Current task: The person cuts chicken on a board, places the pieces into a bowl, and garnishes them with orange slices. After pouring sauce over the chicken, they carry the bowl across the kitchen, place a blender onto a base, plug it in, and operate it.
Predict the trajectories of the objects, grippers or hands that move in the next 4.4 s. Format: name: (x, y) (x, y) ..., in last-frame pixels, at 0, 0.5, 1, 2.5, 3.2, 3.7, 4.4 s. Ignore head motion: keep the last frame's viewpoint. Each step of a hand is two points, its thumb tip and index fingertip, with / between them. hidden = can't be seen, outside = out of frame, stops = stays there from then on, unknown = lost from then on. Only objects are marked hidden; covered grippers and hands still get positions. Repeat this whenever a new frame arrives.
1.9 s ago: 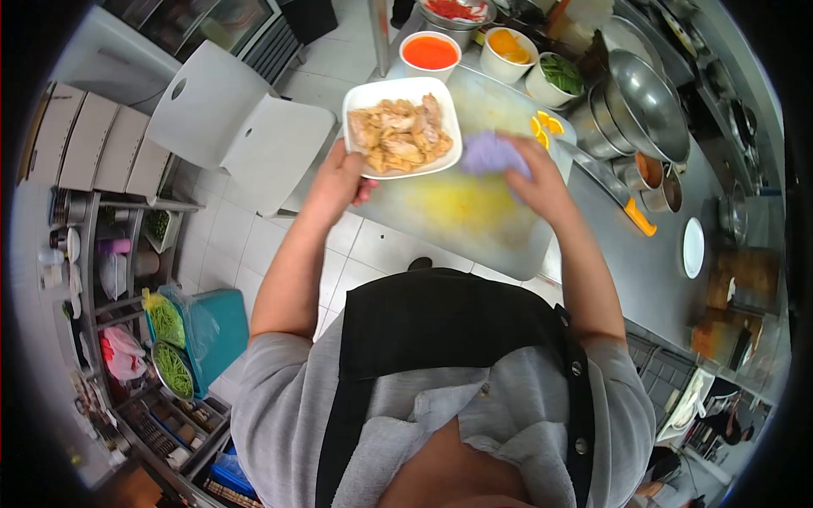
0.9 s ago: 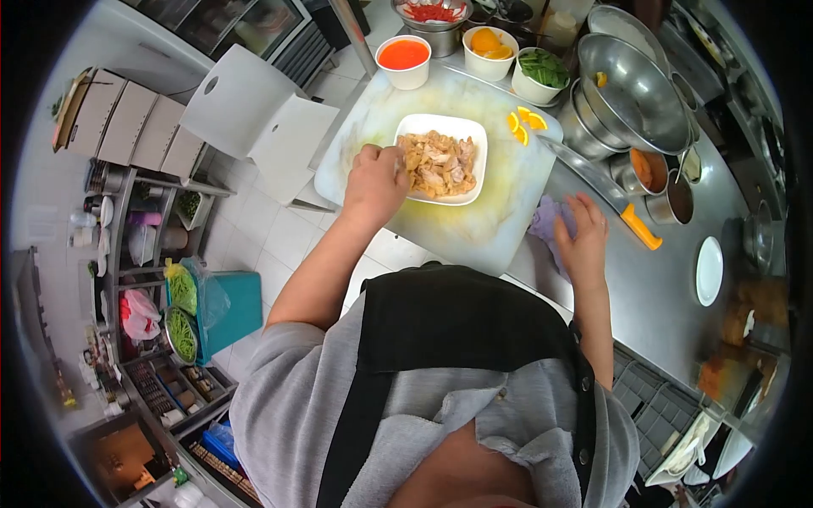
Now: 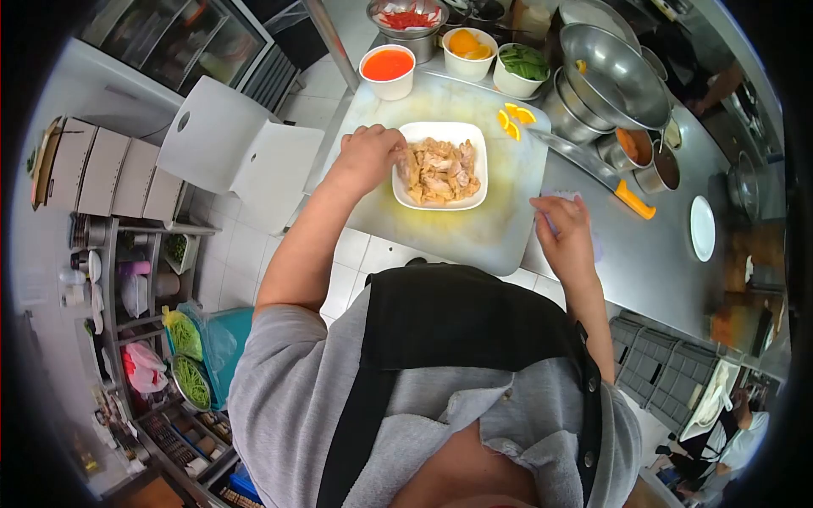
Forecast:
orange slice: (525, 116) (525, 116) (525, 116) (432, 151) stops
orange slice: (511, 109) (511, 109) (511, 109) hidden (435, 192) (439, 187) (439, 187)
orange slice: (503, 119) (503, 119) (503, 119) (503, 119) (503, 119) (471, 136) (413, 168)
left hand: (396, 157)/(398, 149) (426, 163)/(429, 150) (426, 154)/(420, 146) (425, 174)/(419, 143) (430, 205)/(425, 183) (406, 180)/(408, 170) (409, 174)/(397, 142)
right hand: (541, 218)/(536, 205) (527, 228)/(522, 215) (533, 144)/(525, 127) (445, 145)/(440, 141) (441, 180)/(439, 179) (501, 120)/(505, 113) (416, 162)/(403, 159)

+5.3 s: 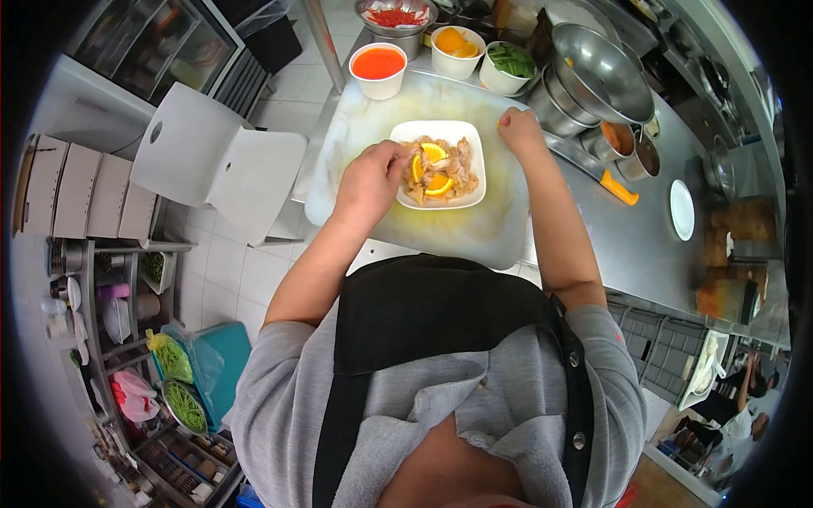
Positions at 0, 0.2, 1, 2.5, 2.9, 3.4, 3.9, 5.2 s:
white paper cup of orange sauce: (377, 70) (377, 70) (377, 70) (379, 69) (378, 64) (462, 100) (486, 135) (494, 126)
orange slice: (504, 124) (504, 124) (445, 163) stops
left hand: (402, 162)/(398, 156) (401, 158)/(396, 156) (407, 164)/(402, 161) (354, 68)/(356, 75) (351, 62)/(355, 71) (423, 89)/(426, 100) (381, 119)/(382, 126) (333, 164)/(335, 167)
right hand: (503, 127)/(507, 119) (499, 130)/(506, 124) (451, 161)/(455, 154) (533, 210)/(543, 189) (510, 177)/(521, 142) (503, 94)/(475, 85) (513, 130)/(500, 116) (520, 119)/(510, 112)

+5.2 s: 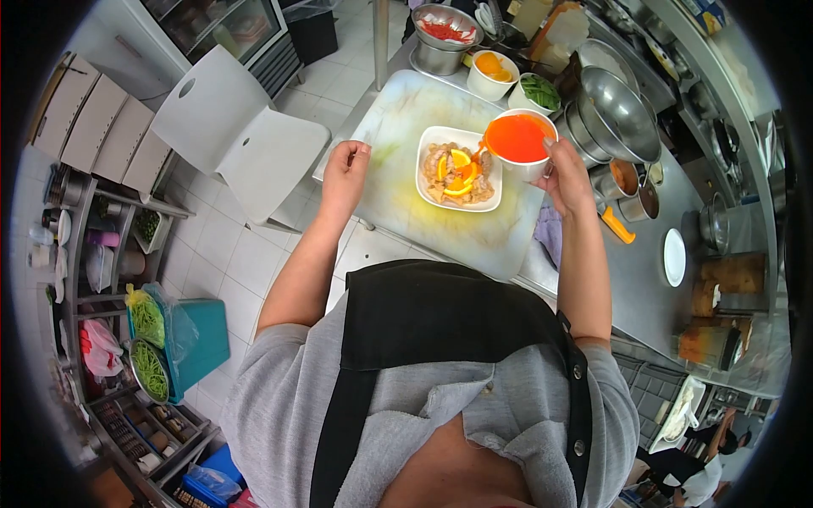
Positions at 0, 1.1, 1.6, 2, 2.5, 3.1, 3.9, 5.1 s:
white paper cup of orange sauce: (520, 142) (482, 126) (482, 143) (490, 156) (480, 144) (508, 133) (538, 153) (519, 174)
left hand: (365, 148)/(365, 153) (362, 151)/(363, 151) (365, 152)/(367, 153) (378, 154)/(379, 154) (373, 155)/(373, 154) (372, 154)/(372, 154) (386, 149)/(386, 147) unknown
right hand: (544, 138)/(535, 133) (508, 116)/(502, 111) (508, 135)/(501, 127) (515, 150)/(510, 138) (504, 138)/(500, 129) (533, 128)/(529, 121) (563, 152)/(561, 145) (542, 173)/(541, 161)

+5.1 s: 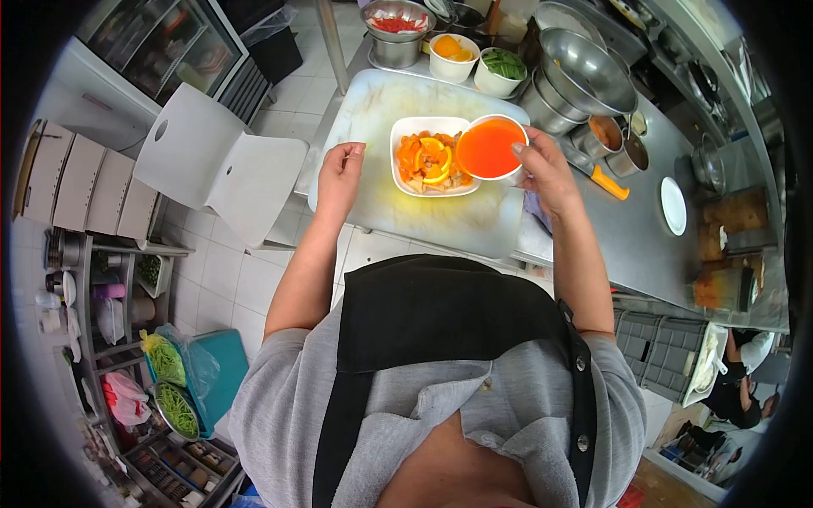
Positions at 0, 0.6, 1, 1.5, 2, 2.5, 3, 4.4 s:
white paper cup of orange sauce: (493, 149) (473, 132) (466, 124) (478, 116) (475, 136) (461, 142) (490, 141) (477, 118)
right hand: (515, 144)/(514, 131) (494, 126)/(494, 114) (490, 117)/(489, 107) (508, 109)/(496, 103) (497, 130)/(495, 115) (481, 138)/(482, 119) (511, 138)/(510, 120) (499, 114)/(496, 109)

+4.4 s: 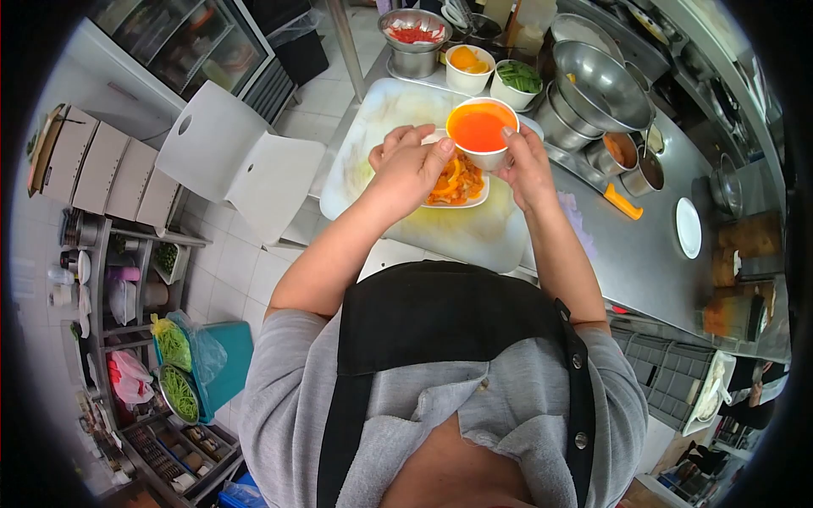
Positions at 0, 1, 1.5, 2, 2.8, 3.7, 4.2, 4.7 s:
white square bowl of chicken: (455, 178) (455, 178) (455, 178) (455, 178) (373, 268) outside outside outside
white paper cup of orange sauce: (483, 132) (425, 88) (389, 78) (445, 59) stops
orange slice: (439, 156) (439, 156) (439, 156) (439, 156) (354, 271) outside outside outside
orange slice: (443, 187) (443, 187) (443, 187) (443, 187) (386, 257) outside outside outside
orange slice: (455, 172) (455, 172) (455, 172) (455, 172) (360, 252) outside outside outside
left hand: (452, 150)/(445, 153) (406, 182)/(386, 145) (316, 183)/(302, 167) (346, 194)/(328, 165) (344, 409)/(298, 402) outside outside outside
right hand: (505, 128)/(506, 123) (453, 80)/(438, 81) (410, 74)/(408, 77) (467, 107)/(468, 114) (364, 216)/(368, 220) outside outside outside

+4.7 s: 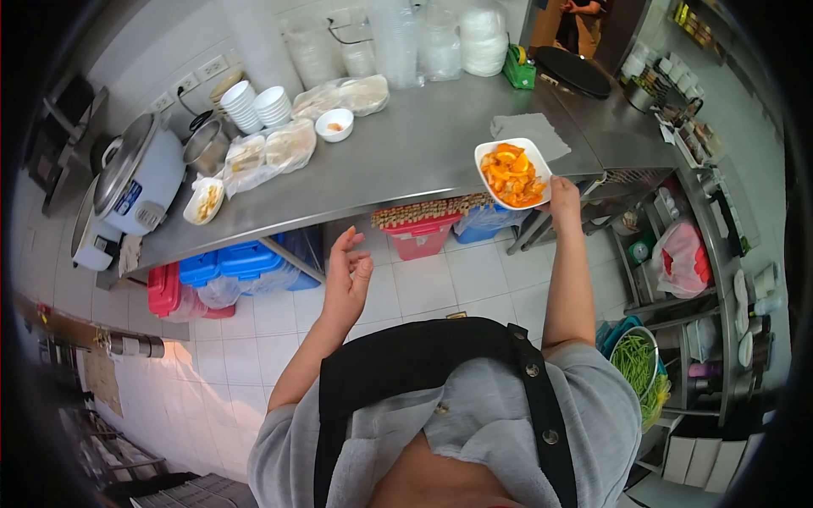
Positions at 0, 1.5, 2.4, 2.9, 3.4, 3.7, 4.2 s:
white square bowl of chicken: (513, 174) (529, 99) (529, 99) hidden hidden hidden hidden
gray cloth: (533, 133) (514, 136) (499, 138) hidden hidden hidden hidden
left hand: (368, 260)/(351, 230) (451, 134)/(471, 153) (453, 240)/(446, 221) (323, 460)/(320, 442) outside outside outside
right hand: (553, 175)/(544, 178) (501, 148)/(500, 134) (480, 138)/(487, 120) (326, 267)/(315, 246) (300, 412)/(294, 404) (282, 479)/(281, 472) (254, 460)/(254, 457)

